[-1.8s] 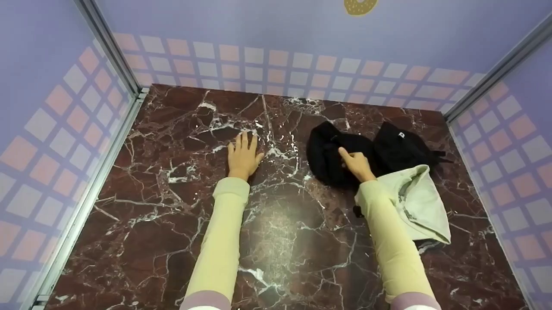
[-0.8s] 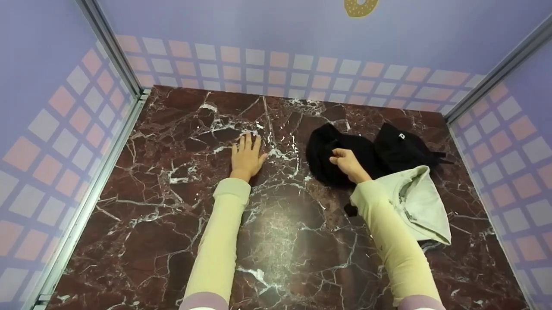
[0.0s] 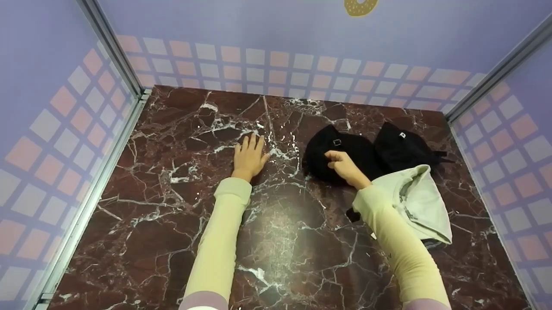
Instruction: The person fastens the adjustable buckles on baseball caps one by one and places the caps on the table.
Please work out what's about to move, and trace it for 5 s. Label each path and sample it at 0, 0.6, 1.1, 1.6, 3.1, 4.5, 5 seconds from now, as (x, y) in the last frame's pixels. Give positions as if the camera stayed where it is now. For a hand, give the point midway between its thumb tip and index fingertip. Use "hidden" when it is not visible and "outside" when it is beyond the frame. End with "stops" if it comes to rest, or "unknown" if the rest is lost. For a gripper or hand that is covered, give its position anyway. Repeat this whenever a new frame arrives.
black baseball cap with white X logo: (339, 155) (333, 158) (324, 158) (313, 157) (308, 160) stops
left hand: (263, 142) (268, 140) (283, 142) (293, 147) (280, 155) (289, 158) (293, 159)
right hand: (323, 161) (319, 166) (314, 170) (314, 172) (330, 173) (318, 148) (309, 159)

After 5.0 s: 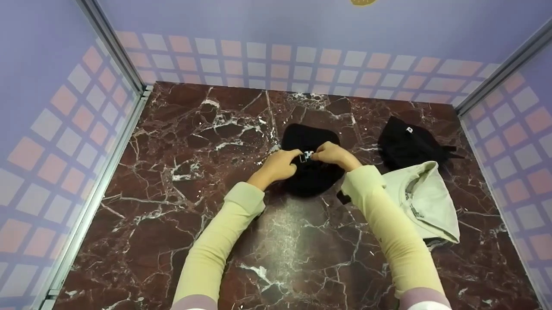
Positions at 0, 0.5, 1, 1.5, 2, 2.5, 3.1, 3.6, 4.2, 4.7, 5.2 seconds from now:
left hand: (295, 156) (296, 155) (296, 150) (299, 143) (301, 151) (298, 154) (291, 155) (301, 153) (306, 146) (305, 144) (312, 152)
right hand: (311, 156) (312, 159) (313, 151) (313, 150) (313, 152) (320, 158) (323, 159) (308, 145) (307, 155) (313, 147) (317, 144)

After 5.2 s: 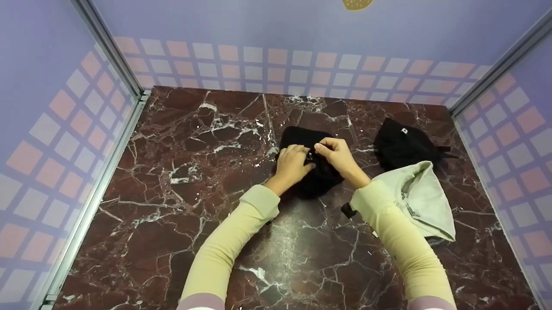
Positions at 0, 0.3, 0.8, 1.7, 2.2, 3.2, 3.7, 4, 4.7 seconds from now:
right hand: (313, 145) (314, 144) (318, 144) (316, 156) (315, 159) (309, 158) (308, 156) stops

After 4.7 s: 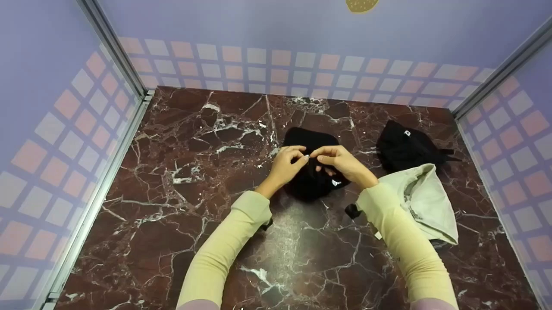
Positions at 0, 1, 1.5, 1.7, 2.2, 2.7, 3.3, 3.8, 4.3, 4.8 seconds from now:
left hand: (303, 157) (302, 160) (298, 160) (296, 160) (291, 158) (290, 153) (307, 150) (308, 152) (310, 163) (309, 165)
right hand: (311, 154) (301, 160) (306, 163) (307, 164) (311, 166) (314, 167) (308, 154) (314, 155) (315, 151) (313, 155)

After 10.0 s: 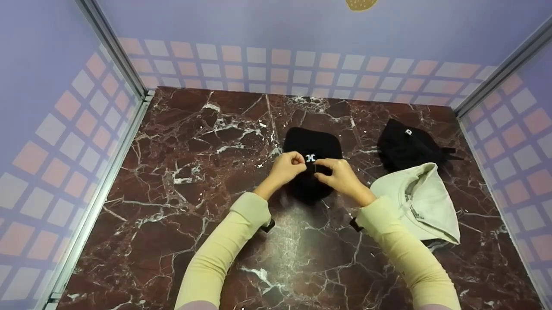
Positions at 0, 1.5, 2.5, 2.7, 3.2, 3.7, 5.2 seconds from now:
left hand: (299, 162) (288, 163) (286, 162) (283, 162) (277, 165) (276, 165) (275, 137)
right hand: (312, 165) (315, 171) (337, 174) (337, 172) (337, 170) (338, 166) (352, 136)

